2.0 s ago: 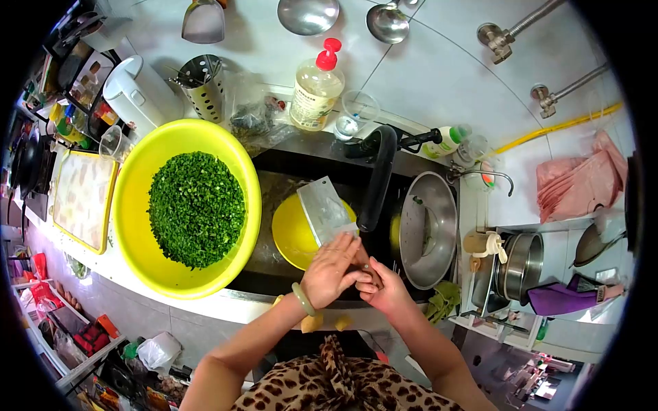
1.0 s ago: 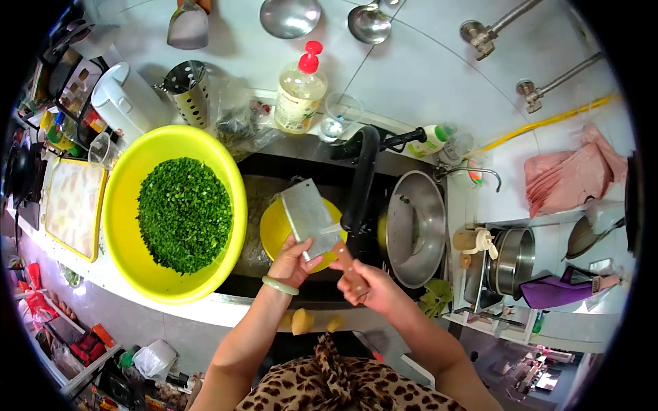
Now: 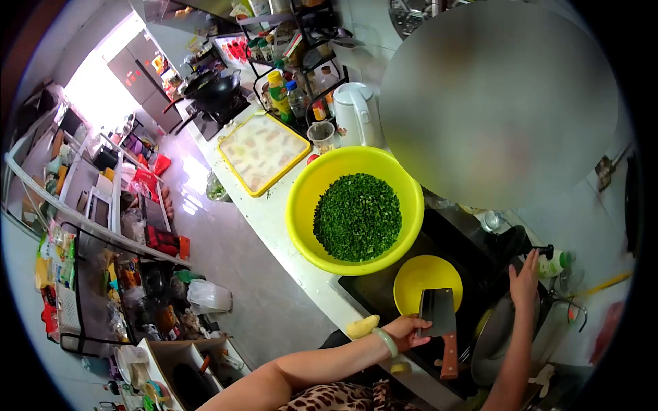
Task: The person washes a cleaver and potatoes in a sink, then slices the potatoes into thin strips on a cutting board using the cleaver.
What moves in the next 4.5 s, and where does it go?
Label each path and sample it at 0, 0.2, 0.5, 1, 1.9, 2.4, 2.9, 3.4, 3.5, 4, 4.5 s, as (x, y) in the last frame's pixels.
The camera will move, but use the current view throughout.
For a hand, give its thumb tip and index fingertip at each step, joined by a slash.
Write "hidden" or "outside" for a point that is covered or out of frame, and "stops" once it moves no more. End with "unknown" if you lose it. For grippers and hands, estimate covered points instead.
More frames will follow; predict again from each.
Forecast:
cleaver with wooden handle: (440, 321) (439, 330) (399, 288) (247, 156) (256, 161) stops
long peeled potato piece: (362, 327) (362, 327) (362, 327) (362, 327) (356, 317) (437, 289) (451, 282) (441, 280) (442, 280) (440, 278) (431, 280)
black faucet: (511, 245) (511, 249) (492, 253) (492, 253) (492, 253) (492, 253) (479, 251) (490, 254) stops
left hand: (420, 307)/(421, 304) (422, 317)/(423, 311) (370, 274)/(381, 257) (251, 149)/(252, 143) (282, 213)/(293, 205) (435, 252)/(448, 259) (454, 263)/(462, 258) (454, 267)/(457, 258) (444, 245)/(449, 253) (450, 254)/(451, 250) (437, 241)/(440, 248)
right hand: (506, 253)/(526, 235) (506, 252)/(526, 234) (516, 258)/(531, 240) (432, 340)/(444, 326) (364, 311)/(370, 297) (505, 264)/(511, 261) (521, 225)/(518, 237) (476, 267)/(476, 262) (446, 273)/(457, 260) (452, 267)/(443, 268) (382, 343)/(377, 317)

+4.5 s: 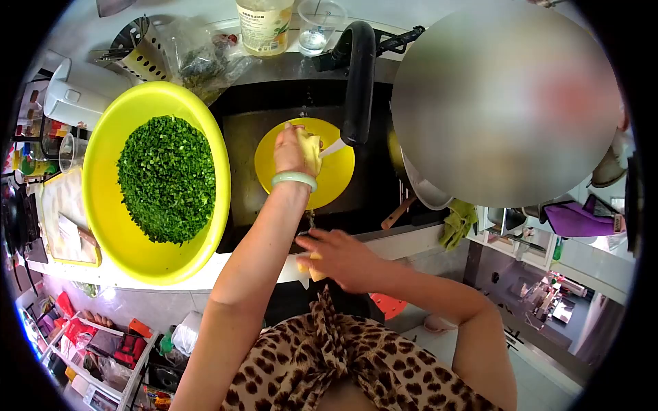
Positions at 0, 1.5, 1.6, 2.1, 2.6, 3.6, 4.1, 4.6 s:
long peeled potato piece: (309, 150) (310, 185) (310, 186) (277, 203) (293, 195) (274, 195) (315, 183) (312, 208)
chunky peeled potato piece: (318, 269) (316, 145) (314, 146) (274, 164) (286, 152) (266, 153) (313, 142) (304, 169)
small peeled potato piece: (355, 262) (355, 262) (355, 262) (327, 157) hidden hidden hidden hidden
tiny peeled potato piece: (302, 266) (302, 266) (302, 266) (302, 266) (302, 266) (293, 155) (311, 166) (326, 176)
black faucet: (360, 82) (360, 82) (360, 82) (360, 82) (360, 82) (360, 82) (360, 82) (374, 74)
left hand: (280, 105)/(289, 109) (296, 118)/(321, 127) (293, 118)/(318, 123) (247, 141)/(270, 138) (254, 134)/(291, 128) (232, 136)/(268, 125) (278, 121)/(318, 116) (272, 151)/(305, 145)
right hand: (323, 255)/(291, 242) (349, 199)/(340, 170) (355, 244)/(338, 224) (323, 116)/(312, 115) (306, 114)/(302, 118) (311, 116)/(299, 116) (375, 69)/(382, 46) (344, 120)/(350, 100)

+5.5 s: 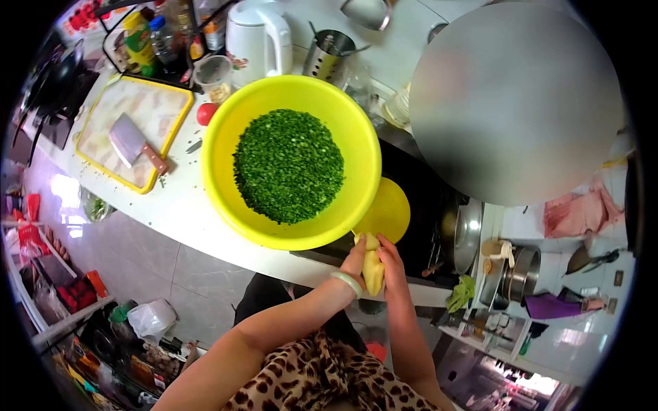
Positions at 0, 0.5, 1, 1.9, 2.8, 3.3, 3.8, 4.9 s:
cleaver with wooden handle: (133, 143) (133, 143) (133, 143) (125, 136) (130, 150) (126, 165) (135, 150) (117, 135)
long peeled potato piece: (373, 272) (379, 275) (251, 293) (89, 161) hidden hidden (91, 104) (91, 104)
chunky peeled potato piece: (369, 242) (372, 249) (240, 256) (78, 132) (97, 91) (111, 76) stops
small peeled potato piece: hidden hidden hidden (88, 135) (102, 100) (103, 114) (104, 131) (111, 135)
left hand: (354, 220)/(371, 225) (354, 227)/(367, 236) (224, 230)/(246, 237) (75, 126)/(89, 116) (103, 87)/(109, 74) (106, 95)/(115, 83) (109, 131)/(110, 109) (116, 134)/(115, 120)
right hand: (370, 234)/(368, 221) (372, 242)/(368, 227) (239, 255)/(247, 232) (129, 135)/(129, 120) (146, 155)/(149, 134) (135, 173)/(138, 167) (131, 167)/(139, 160) (113, 147)/(119, 147)

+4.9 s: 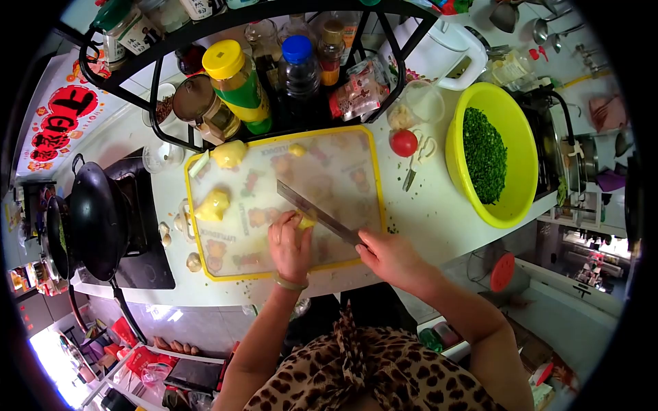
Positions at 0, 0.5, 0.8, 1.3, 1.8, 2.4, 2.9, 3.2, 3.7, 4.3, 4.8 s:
cleaver with wooden handle: (321, 215) (326, 216) (326, 220) (329, 211) (349, 204) (345, 206) (338, 214) (331, 216) (325, 215) (320, 213) (315, 209)
left hand: (299, 213)/(292, 200) (300, 213)/(291, 202) (300, 212)/(292, 202) (300, 210)/(290, 195) (291, 224)/(288, 192) (280, 211)/(293, 200) (293, 220)/(302, 205) (301, 222)/(298, 207) stops
right hand: (349, 233)/(359, 227) (358, 233)/(365, 228) (360, 233)/(366, 228) (360, 224)/(369, 220) (371, 225)/(384, 224) (367, 227)/(379, 227) (361, 230)/(370, 226) (357, 234)/(367, 231) (349, 233)/(358, 231) (344, 230)/(353, 228) (331, 229)/(340, 228)

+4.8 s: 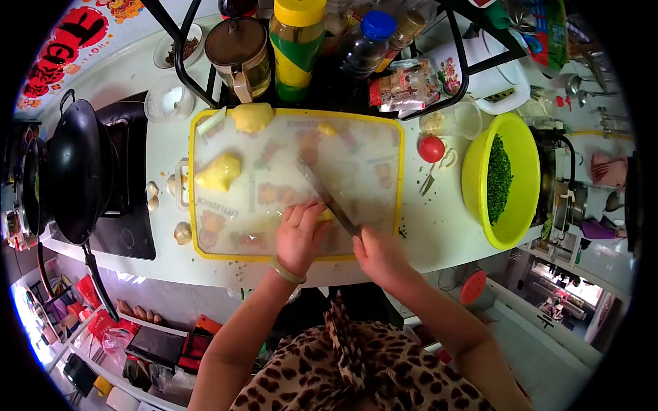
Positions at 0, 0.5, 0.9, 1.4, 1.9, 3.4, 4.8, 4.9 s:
cleaver with wooden handle: (329, 199) (343, 207) (338, 208) (328, 183) (342, 213) (337, 210) (335, 207) (334, 204)
right hand: (345, 224)/(354, 225) (365, 231)/(376, 234) (362, 235)/(371, 235) (340, 210)/(348, 212) (364, 237)/(373, 236) (357, 234)/(365, 232) (353, 231)/(362, 231) (351, 228)/(359, 229)

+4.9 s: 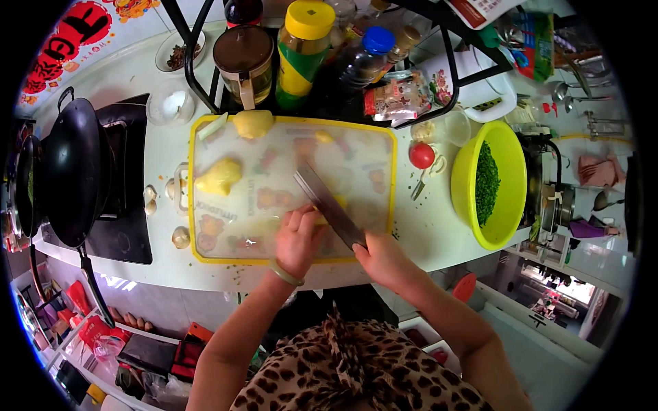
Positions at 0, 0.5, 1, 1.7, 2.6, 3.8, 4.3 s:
cleaver with wooden handle: (330, 208) (294, 185) (335, 206) (329, 206) (325, 196) (308, 189) (324, 195)
right hand: (346, 231)/(354, 231) (323, 215)/(329, 213) (350, 230)/(358, 230) (344, 229)/(351, 228) (341, 224)/(349, 220) (323, 215)/(330, 214) (340, 222)/(347, 217)

